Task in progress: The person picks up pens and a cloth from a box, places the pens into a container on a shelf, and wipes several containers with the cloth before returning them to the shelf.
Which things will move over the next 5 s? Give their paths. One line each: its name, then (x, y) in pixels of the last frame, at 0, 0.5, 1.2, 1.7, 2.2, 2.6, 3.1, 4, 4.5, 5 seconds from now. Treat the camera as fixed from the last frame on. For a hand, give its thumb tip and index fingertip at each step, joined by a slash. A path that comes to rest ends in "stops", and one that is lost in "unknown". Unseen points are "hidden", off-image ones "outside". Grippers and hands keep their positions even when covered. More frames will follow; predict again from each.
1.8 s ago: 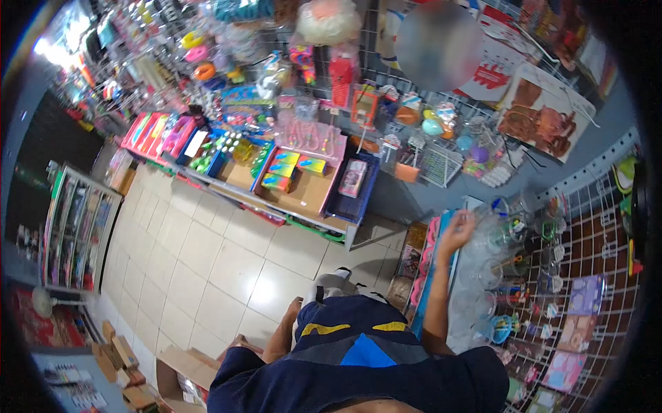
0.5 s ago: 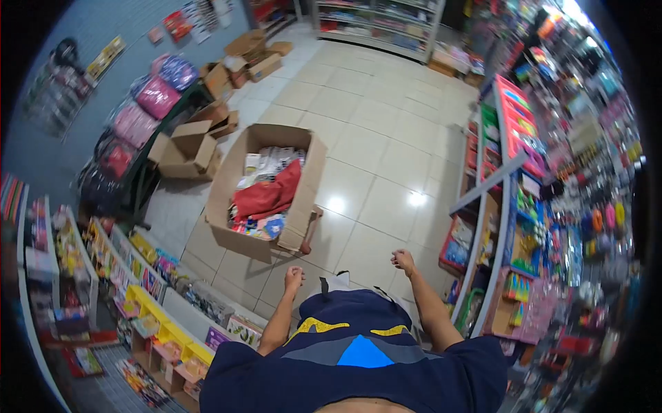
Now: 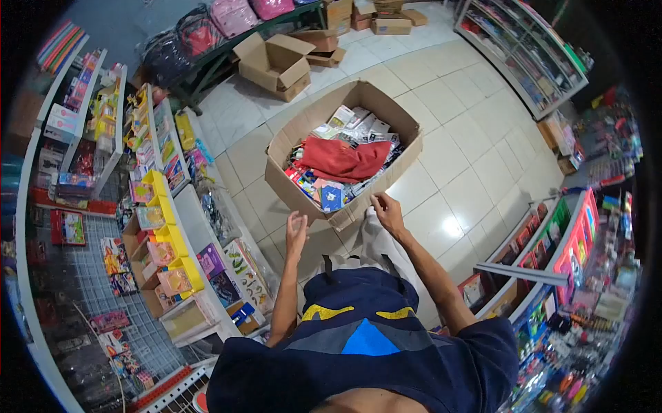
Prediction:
red cloth: (344, 159) (336, 156) (358, 119) stops
blue card pack with white figure: (331, 197) (331, 197) (331, 197) (327, 195) (328, 201) (354, 157) (361, 153) stops
small bunch of blue-capped pens: hidden hidden hidden hidden hidden hidden (318, 190) (317, 188) (317, 173) (309, 170)
left hand: (304, 218)/(297, 213) (317, 200)/(304, 196) (314, 198)/(302, 194) (314, 198)/(301, 194) (314, 198)/(302, 193) (314, 200)/(302, 194) (314, 199)/(302, 197) (313, 196)/(299, 196) (315, 168)/(318, 166) (306, 167)/(305, 163)
right hand: (372, 199)/(374, 199) (353, 172)/(348, 150) (341, 161)/(338, 151) (329, 191)/(322, 176) (331, 201)/(326, 188) (354, 157)/(345, 149) (327, 190)/(328, 182) (323, 182)/(322, 183) (336, 175)/(334, 180) (359, 108)/(357, 101)

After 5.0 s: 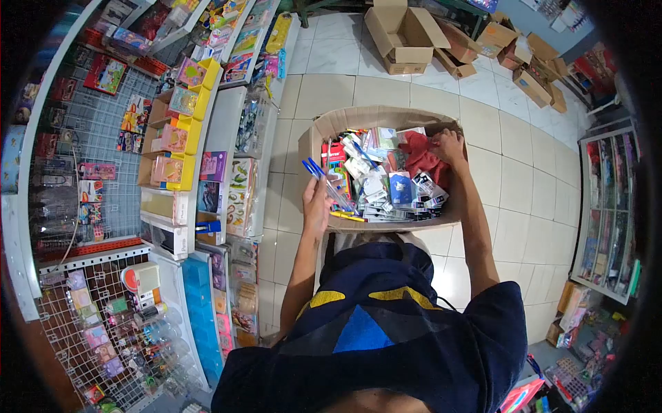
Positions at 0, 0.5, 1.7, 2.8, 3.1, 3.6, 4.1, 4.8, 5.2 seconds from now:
red cloth: (423, 154) (386, 160) (336, 155) (367, 204) (405, 176) stops
small bunch of blue-capped pens: (325, 182) hidden (311, 141) (275, 187) (276, 201) (303, 232) (260, 314) (176, 384) (170, 392)
left hand: (323, 178)/(328, 170) (386, 166)/(383, 148) (322, 156)/(333, 142) (250, 175)/(267, 174) (264, 188)/(274, 190) (277, 214)/(301, 232) (237, 327)/(263, 328) (300, 365)/(303, 359) (307, 354)/(310, 348)
right hand: (433, 148)/(437, 139) (412, 163)/(410, 143) (331, 164)/(333, 140) (378, 204)/(376, 185) (405, 181)/(411, 161) (301, 225)/(298, 213) (248, 335)/(248, 329) (179, 396)/(179, 393) (173, 398)/(172, 395)

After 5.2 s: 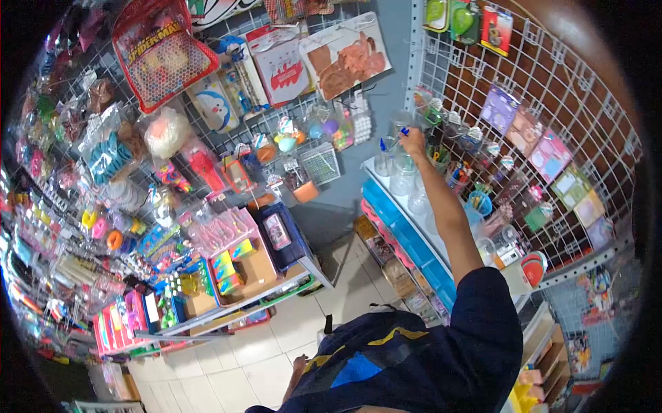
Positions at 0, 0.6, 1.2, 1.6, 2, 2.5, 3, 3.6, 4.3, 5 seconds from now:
small bunch of blue-capped pens: (404, 133) (390, 155) hidden hidden hidden hidden hidden hidden hidden hidden
left hand: (311, 339)/(314, 343) (318, 336)/(319, 340) (343, 315)/(344, 315) (336, 362)/(335, 360) (365, 410)/(364, 406) (336, 399)/(334, 395) outside outside outside outside
right hand: (397, 133)/(401, 135) (367, 279)/(365, 271) (393, 385)/(392, 385) outside outside outside outside outside outside outside

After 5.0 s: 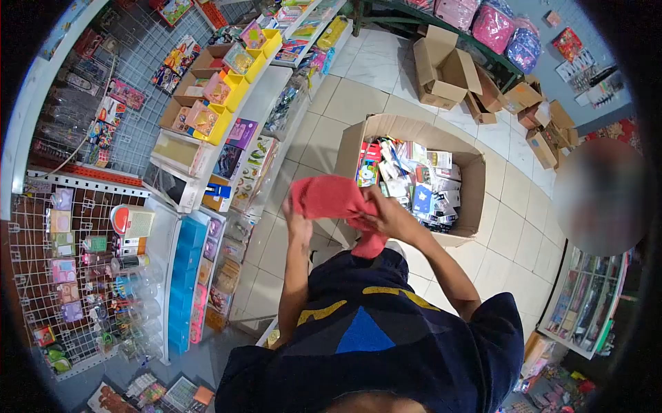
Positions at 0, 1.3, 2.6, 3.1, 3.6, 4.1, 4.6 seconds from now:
red cloth: (337, 203) hidden hidden hidden (405, 183) stops
small bunch of blue-capped pens: hidden (249, 320) (146, 357) (146, 357) (146, 357) hidden hidden
left hand: (303, 188)/(302, 179) (231, 347)/(227, 338) (294, 366)/(297, 361) (286, 366)/(290, 362) (281, 354)/(285, 347) (302, 326)/(305, 325) (306, 246)/(304, 244)
right hand: (365, 217)/(368, 195) (245, 344)/(247, 338) (130, 366)/(122, 362) (205, 325)/(204, 327) (298, 283)/(301, 279) (348, 271)/(345, 267) (388, 196)/(385, 198)

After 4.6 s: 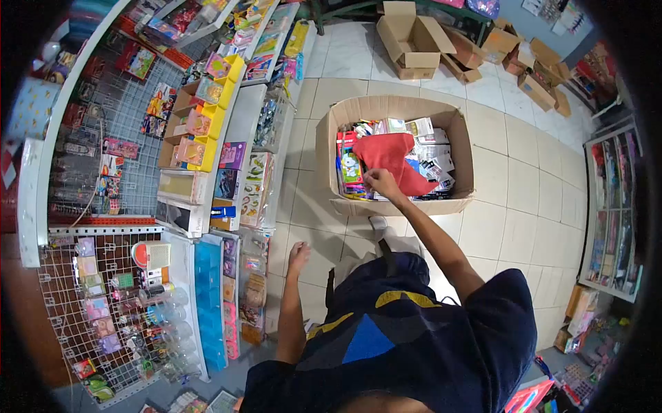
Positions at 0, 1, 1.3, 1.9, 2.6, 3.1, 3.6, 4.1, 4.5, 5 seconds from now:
red cloth: (391, 159) (391, 159) (391, 159) (391, 159) (389, 162) (406, 133) (409, 161) stops
larger bunch of blue-capped pens: hidden hidden (349, 184) (338, 188) (306, 213) (318, 205) (320, 219) (318, 237) (330, 214) (331, 214)
left hand: (305, 243)/(305, 242) (339, 295)/(334, 292) (324, 282)/(324, 282) (340, 182)/(348, 181) (303, 205)/(309, 201) (313, 195)/(321, 198) (318, 209)/(325, 215) (312, 229)/(321, 227) (321, 207)/(330, 207) (324, 208)/(328, 205)
right hand: (365, 177)/(365, 179) (337, 190)/(341, 193) (339, 188)/(342, 190) (353, 206)/(348, 210) (397, 166)/(403, 160) (426, 118)/(422, 118) (363, 184)/(368, 181) (361, 185)/(371, 180) (352, 204)/(350, 202) (347, 208)/(349, 205)

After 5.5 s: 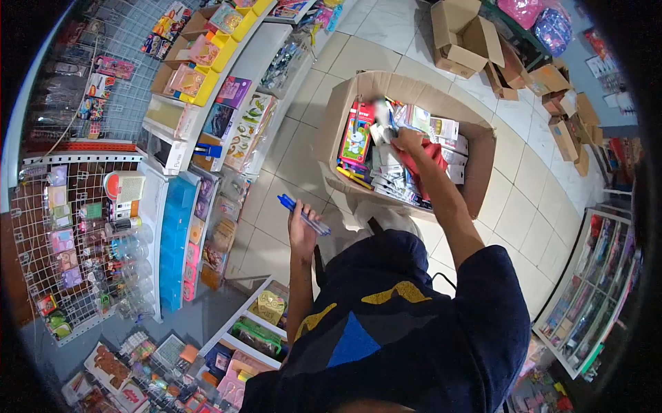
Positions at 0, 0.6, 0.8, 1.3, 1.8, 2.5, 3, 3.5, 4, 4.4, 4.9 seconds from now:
red cloth: (426, 165) (426, 165) (426, 165) (419, 161) (412, 147) (331, 142) (389, 105) (349, 127) (434, 103) (381, 155) (381, 155)
larger bunch of blue-capped pens: (303, 214) (314, 192) (318, 190) (306, 190) (291, 151) (279, 119) (311, 134) (312, 169) (314, 195) (258, 209) (194, 280)
left hand: (296, 202)/(301, 206) (301, 183)/(316, 182) (301, 182)/(321, 181) (292, 178)/(304, 176) (280, 126)/(298, 134) (293, 108)/(315, 100) (331, 121)/(324, 135) (367, 171)/(360, 139) (323, 180)/(323, 194) (250, 197)/(266, 194) (181, 286)/(190, 273)
right hand: (392, 137)/(401, 134) (331, 198)/(331, 186) (333, 201)/(338, 192) (417, 159)/(433, 147) (439, 140)/(425, 131) (319, 142)/(341, 117) (421, 115)/(393, 100) (347, 122)/(360, 101) (447, 91)/(455, 80) (283, 226)/(282, 213) (204, 277)/(205, 269)

